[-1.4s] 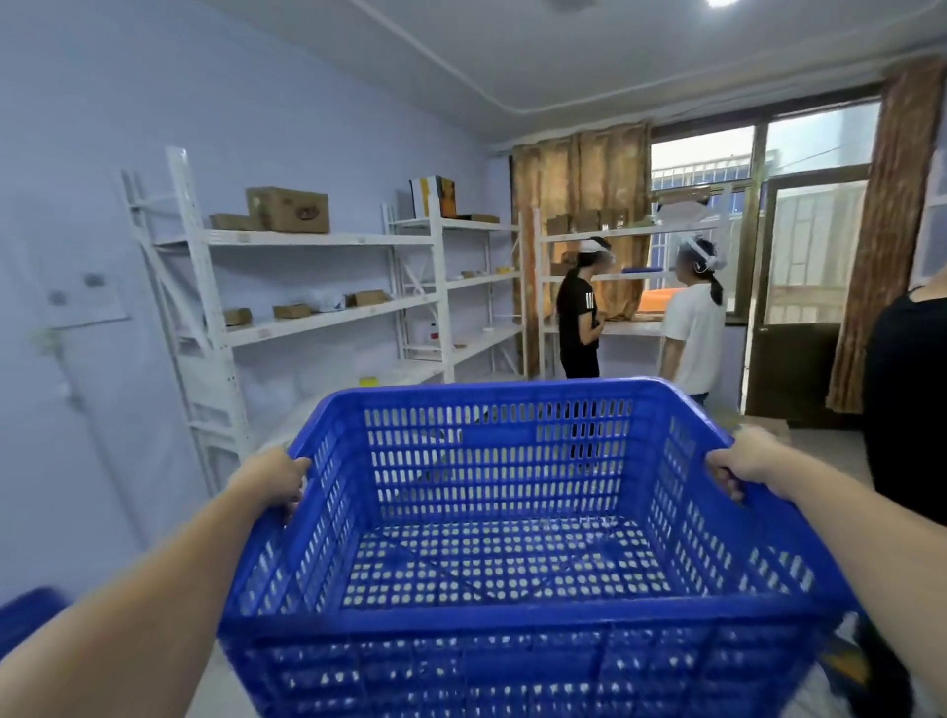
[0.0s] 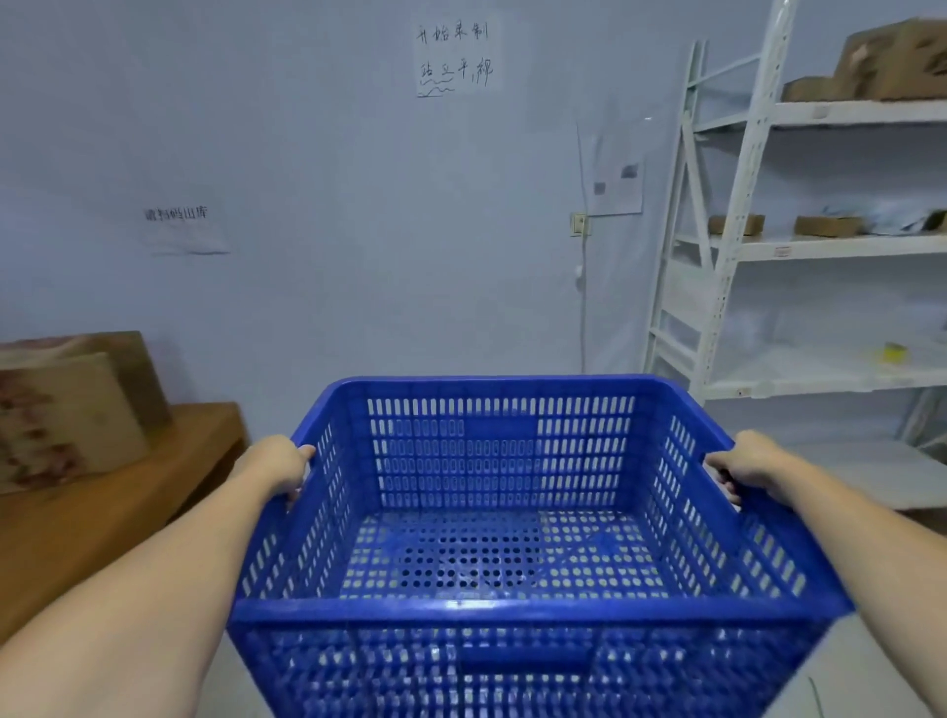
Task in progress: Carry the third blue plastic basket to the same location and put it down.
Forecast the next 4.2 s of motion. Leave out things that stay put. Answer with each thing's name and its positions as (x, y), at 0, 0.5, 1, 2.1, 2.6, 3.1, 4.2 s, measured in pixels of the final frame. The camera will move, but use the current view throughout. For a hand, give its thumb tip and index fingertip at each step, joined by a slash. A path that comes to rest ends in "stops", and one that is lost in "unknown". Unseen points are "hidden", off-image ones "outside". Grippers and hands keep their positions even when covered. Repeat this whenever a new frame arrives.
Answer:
blue perforated plastic basket: (511, 533) (481, 453) (456, 406) (469, 399) (465, 394) stops
left hand: (283, 489)/(308, 449) (316, 425)/(320, 433) (326, 397)/(337, 379) (387, 386)/(376, 399) (382, 389)/(378, 384) (385, 383)/(382, 379) (384, 384)/(380, 387)
right hand: (729, 473)/(732, 482) (624, 402)/(627, 407) (565, 371)/(567, 375) (543, 378)/(548, 388) (537, 371)/(543, 378) stops

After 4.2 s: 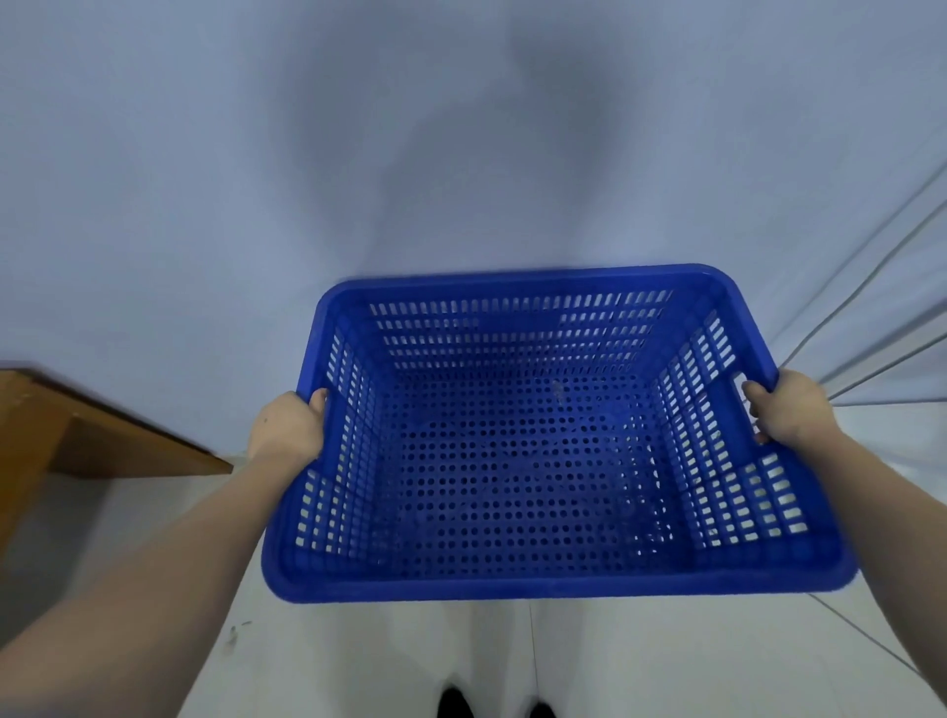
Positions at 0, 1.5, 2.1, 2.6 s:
left hand: (314, 411)/(306, 407) (317, 381)/(301, 419) stops
right hand: (746, 386)/(761, 403) (733, 374)/(744, 393) stops

